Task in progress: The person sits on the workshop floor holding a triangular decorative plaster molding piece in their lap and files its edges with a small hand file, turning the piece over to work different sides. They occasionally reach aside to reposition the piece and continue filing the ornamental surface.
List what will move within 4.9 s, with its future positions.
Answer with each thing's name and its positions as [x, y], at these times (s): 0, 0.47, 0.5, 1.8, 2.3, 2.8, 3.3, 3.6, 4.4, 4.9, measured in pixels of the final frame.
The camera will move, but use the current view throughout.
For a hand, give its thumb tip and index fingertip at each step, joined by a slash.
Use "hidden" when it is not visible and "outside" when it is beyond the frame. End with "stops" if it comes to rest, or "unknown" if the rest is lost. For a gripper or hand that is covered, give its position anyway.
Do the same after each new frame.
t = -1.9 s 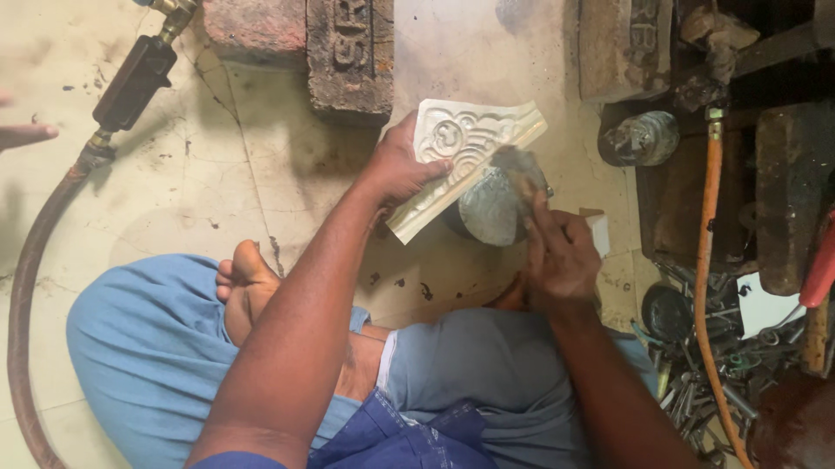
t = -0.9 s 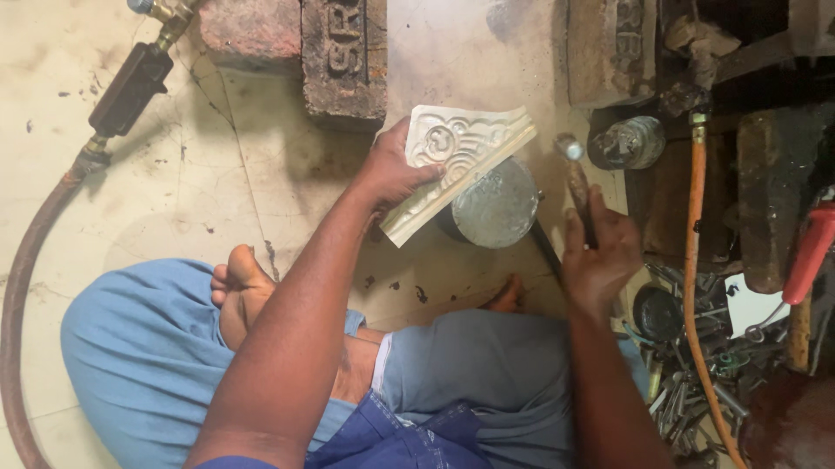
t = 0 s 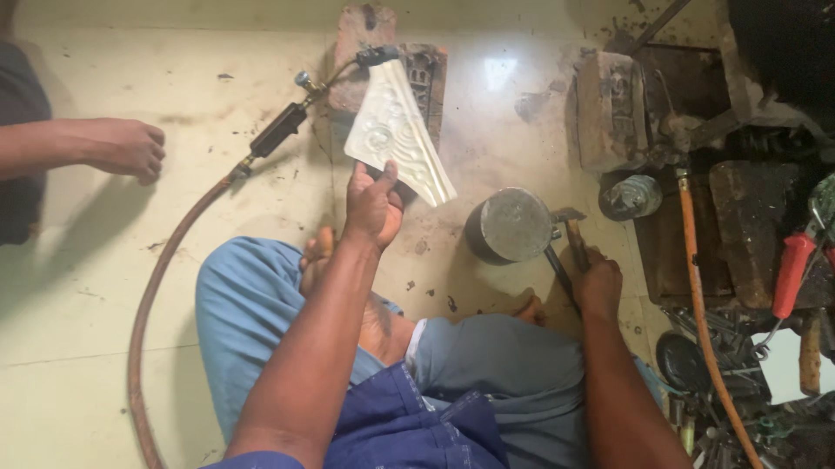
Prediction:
triangular embossed ornamental piece: [394, 134] [414, 183] [420, 210] [509, 231] [512, 231] [514, 227] [517, 223] [516, 220] [513, 209] [518, 210]
small hammer with brown wooden handle: [577, 245] [591, 257] stops
small hammer with dark handle: hidden hidden hidden hidden hidden hidden hidden hidden [583, 257] [537, 257]
left hand: [396, 162]/[383, 137] [423, 213]/[422, 172] [426, 217]/[434, 179] [447, 227]/[447, 220] [451, 233]/[450, 223] [460, 243]/[458, 227] [472, 248]/[470, 237] [478, 246]/[471, 223] [483, 238]/[477, 229] [484, 238]/[477, 233]
right hand: [579, 266]/[587, 246] [549, 273]/[557, 256] [546, 276]/[544, 259] [575, 249]/[566, 252] [583, 247]/[575, 248] [591, 253]/[598, 242] [559, 264]/[586, 244] [586, 261]/[605, 246] [580, 279]/[581, 249] [545, 279]/[545, 240]

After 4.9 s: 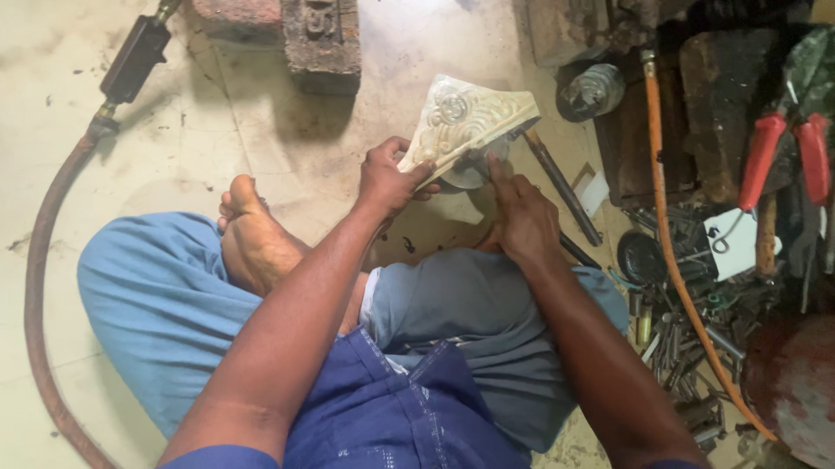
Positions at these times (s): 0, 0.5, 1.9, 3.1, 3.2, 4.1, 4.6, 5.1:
triangular embossed ornamental piece: [466, 122] [461, 123] [462, 121] [489, 96] [489, 95] [482, 102] [497, 84] [476, 101]
small hammer with dark handle: [493, 175] [520, 158] [494, 175] [482, 172] [481, 171] [560, 169] [520, 161] [581, 173]
left hand: [431, 162]/[423, 156] [429, 164]/[421, 157] [432, 165]/[421, 157] [452, 134]/[423, 121] [452, 133]/[423, 120] [447, 149]/[433, 95] [467, 137]/[469, 114] [417, 142]/[415, 111]
right hand: [503, 198]/[499, 154] [519, 188]/[514, 144] [497, 203]/[489, 160] [487, 198]/[480, 163] [485, 198]/[477, 164] [543, 182]/[551, 147] [510, 189]/[507, 154] [573, 179]/[582, 155]

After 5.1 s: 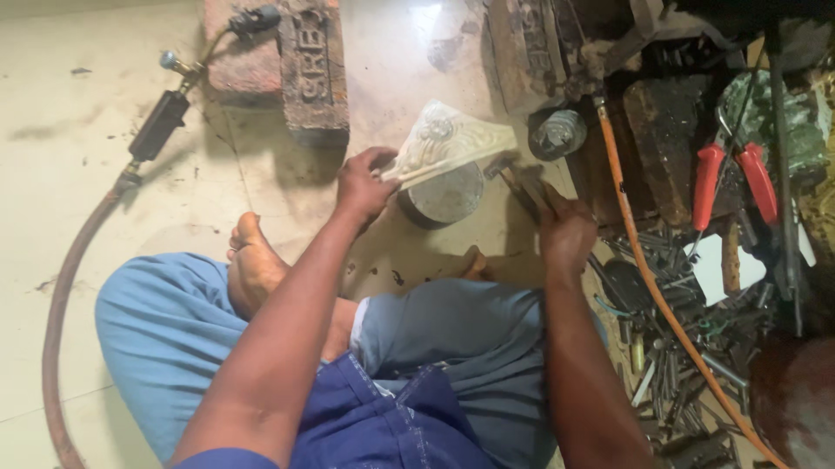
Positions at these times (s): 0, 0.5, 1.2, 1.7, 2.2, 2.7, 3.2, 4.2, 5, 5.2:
triangular embossed ornamental piece: [447, 143] [431, 192] [453, 227] [445, 219] [452, 215] [454, 215] [451, 215] [448, 215] [456, 228] [452, 241]
small hammer with dark handle: [541, 199] [567, 250] stops
left hand: [398, 181]/[395, 154] [364, 227]/[364, 200] [377, 254]/[384, 229] [377, 250]/[383, 225] [375, 247]/[380, 224] [376, 247]/[380, 223] [376, 246]/[380, 223] [377, 250]/[379, 223] [382, 263]/[388, 233] [377, 264]/[387, 235]
right hand: [545, 209]/[550, 187] [526, 207]/[521, 192] [538, 224]/[520, 222] [539, 225]/[526, 222] [536, 224]/[527, 214] [537, 225]/[530, 212] [536, 226]/[529, 220] [531, 226]/[524, 216] [539, 226]/[521, 214] [539, 225]/[517, 212]

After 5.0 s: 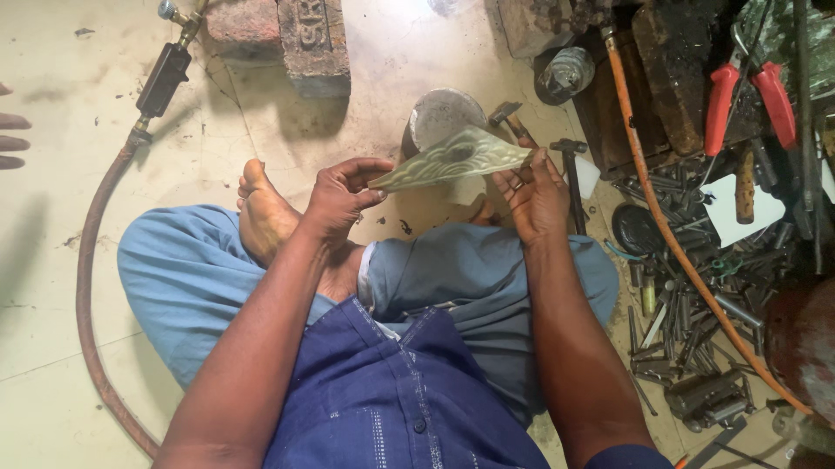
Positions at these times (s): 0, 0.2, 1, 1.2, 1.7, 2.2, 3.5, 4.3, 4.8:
triangular embossed ornamental piece: [457, 159] [453, 172] [431, 178] [424, 143] [388, 158] [385, 151] [392, 152] [399, 142] [401, 131]
left hand: [384, 197]/[389, 167] [380, 198]/[389, 168] [361, 167]/[325, 116] [386, 170]/[367, 136] [382, 166]/[372, 146] [383, 162]/[374, 144] [382, 158]/[380, 136] [373, 155]/[367, 121] [372, 155]/[372, 122]
right hand: [540, 152]/[523, 144] [540, 151]/[519, 142] [505, 168]/[500, 156] [499, 170]/[495, 155] [449, 197]/[445, 175] [450, 188]/[445, 170] [455, 184]/[449, 175] stops

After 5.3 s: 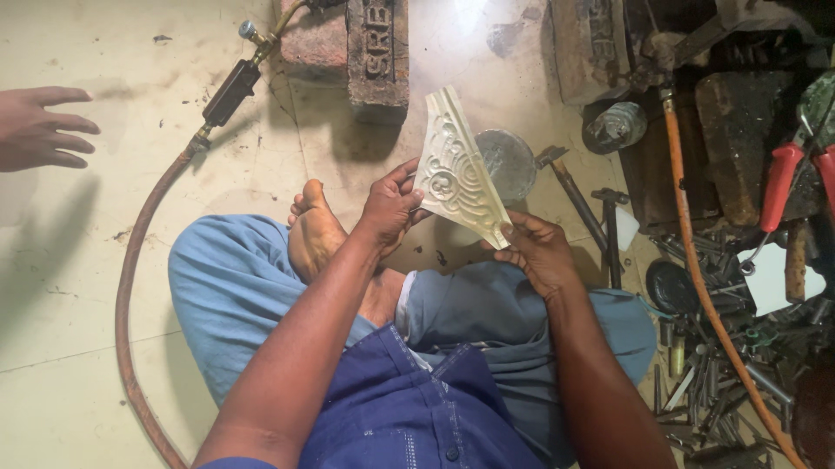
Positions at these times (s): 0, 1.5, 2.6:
triangular embossed ornamental piece: [457, 171] [487, 178] [487, 178]
left hand: [425, 192]/[425, 159] [442, 180]/[434, 140] [366, 233]/[342, 229]
right hand: [505, 225]/[497, 213] [562, 205]/[577, 182] [567, 213]/[590, 192]

